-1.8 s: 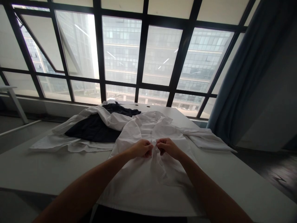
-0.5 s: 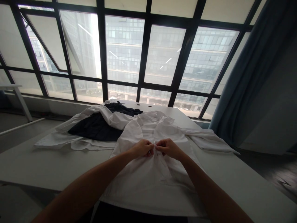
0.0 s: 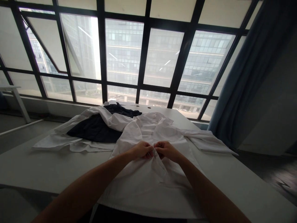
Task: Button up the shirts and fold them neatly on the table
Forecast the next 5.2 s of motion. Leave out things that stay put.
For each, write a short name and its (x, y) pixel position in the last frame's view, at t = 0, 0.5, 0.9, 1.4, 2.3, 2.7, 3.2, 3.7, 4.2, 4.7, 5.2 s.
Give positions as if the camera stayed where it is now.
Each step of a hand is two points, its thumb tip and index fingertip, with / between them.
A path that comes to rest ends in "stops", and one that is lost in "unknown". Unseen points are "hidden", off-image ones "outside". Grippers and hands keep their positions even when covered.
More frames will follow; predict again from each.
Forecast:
left hand: (156, 147)/(152, 153) (155, 145)/(152, 151) (157, 143)/(152, 151) (154, 145)/(151, 150) (151, 147)/(150, 152) (148, 149)/(149, 150) (149, 148)/(145, 148) (139, 152)/(143, 152) (142, 146)/(141, 146) (147, 149)/(148, 151) (148, 153)/(149, 148)
right hand: (153, 150)/(155, 149) (153, 148)/(153, 150) (153, 148)/(152, 150) (153, 148)/(152, 151) (154, 147)/(155, 150) (152, 151)/(158, 156) (160, 170)/(163, 170) (150, 148)/(157, 153) (155, 148)/(156, 147) (158, 139)/(158, 143) (152, 147)/(154, 147)

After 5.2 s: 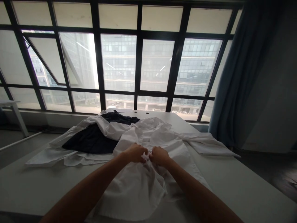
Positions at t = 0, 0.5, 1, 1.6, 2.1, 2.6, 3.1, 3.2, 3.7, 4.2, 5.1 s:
left hand: (145, 162)/(147, 156) (149, 156)/(149, 155) (145, 156)/(145, 154) (149, 158)/(148, 159) (149, 157)/(148, 160) (147, 154)/(147, 159) (148, 153)/(147, 159) (149, 153)/(147, 159) (146, 154)/(147, 160) (149, 152)/(148, 159) (147, 151)/(148, 154)
right hand: (150, 155)/(152, 154) (152, 150)/(153, 151) (149, 157)/(150, 158) (153, 155)/(154, 161) (152, 158)/(153, 162) (152, 158)/(153, 163) (151, 157)/(150, 161) (151, 156)/(149, 159) stops

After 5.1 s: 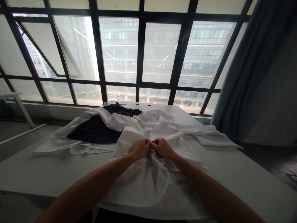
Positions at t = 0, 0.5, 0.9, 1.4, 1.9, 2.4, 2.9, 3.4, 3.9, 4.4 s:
left hand: (150, 142)/(151, 145) (150, 143)/(151, 146) (152, 143)/(150, 147) (150, 145)/(150, 149) (149, 145)/(149, 146) (144, 145)/(144, 144) (149, 148)/(143, 149) (147, 145)/(145, 146) (148, 142)/(146, 145) (152, 138)/(151, 141)
right hand: (152, 145)/(152, 148) (152, 145)/(152, 147) (152, 143)/(153, 147) (153, 146)/(154, 149) (152, 146)/(155, 147) (153, 151)/(153, 152) (152, 145)/(159, 151) (157, 143)/(158, 145) (156, 138)/(155, 136) (154, 138)/(154, 138)

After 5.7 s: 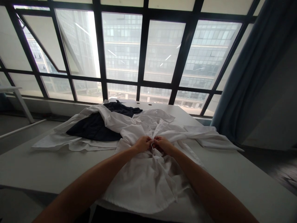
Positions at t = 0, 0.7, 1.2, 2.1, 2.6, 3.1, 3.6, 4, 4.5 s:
left hand: (153, 141)/(153, 145) (152, 140)/(153, 143) (155, 138)/(152, 145) (153, 137)/(153, 139) (152, 137)/(153, 140) (154, 138)/(155, 141) (152, 142)/(151, 136) (147, 139)/(146, 138) (153, 142)/(147, 143)
right hand: (152, 141)/(154, 142) (152, 141)/(153, 143) (153, 142)/(151, 142) (155, 139)/(153, 140) (153, 139)/(153, 141) (153, 139)/(157, 141) (154, 143)/(157, 145) (157, 145)/(156, 142) (161, 140)/(166, 146)

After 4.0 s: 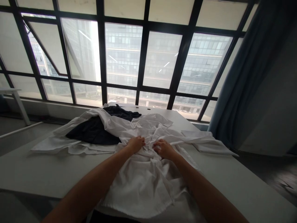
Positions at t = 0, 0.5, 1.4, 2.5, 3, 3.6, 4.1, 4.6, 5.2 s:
white button-up shirt: (149, 163) (153, 167) (152, 166) (151, 168) stops
left hand: (145, 144)/(144, 143) (151, 146)/(145, 147) (151, 145)/(151, 148) (152, 143)/(152, 147) (152, 143)/(153, 147) (155, 141)/(154, 146) (152, 143)/(153, 147) (153, 142)/(153, 143) (152, 140)/(153, 141)
right hand: (155, 149)/(154, 146) (158, 144)/(164, 150) (152, 144)/(154, 146) (152, 144)/(152, 143) (153, 144)/(154, 144) (153, 144)/(153, 145) (153, 144)/(154, 145) (155, 143)/(155, 145) (154, 142)/(156, 145)

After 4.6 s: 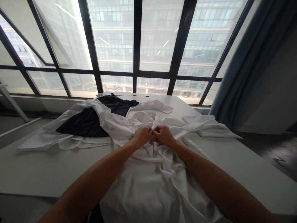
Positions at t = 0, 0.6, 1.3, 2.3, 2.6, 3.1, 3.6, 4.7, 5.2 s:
white button-up shirt: (152, 160) (151, 159) (149, 161) (148, 139) (147, 137) (146, 132) (149, 141) (152, 141) (152, 140)
left hand: (152, 130)/(151, 132) (150, 129)/(151, 130) (147, 134)/(148, 130) (134, 114)/(132, 111) (129, 110)/(128, 111) (129, 95)/(126, 93) (145, 140)/(145, 134) (154, 159)/(155, 159) (148, 185)/(150, 171)
right hand: (154, 132)/(154, 134) (153, 130)/(154, 133) (153, 136)/(154, 133) (165, 118)/(167, 116) (166, 111)/(167, 111) (162, 99)/(166, 96) (156, 135)/(155, 132) (165, 135)/(163, 131) (157, 171)/(152, 148)

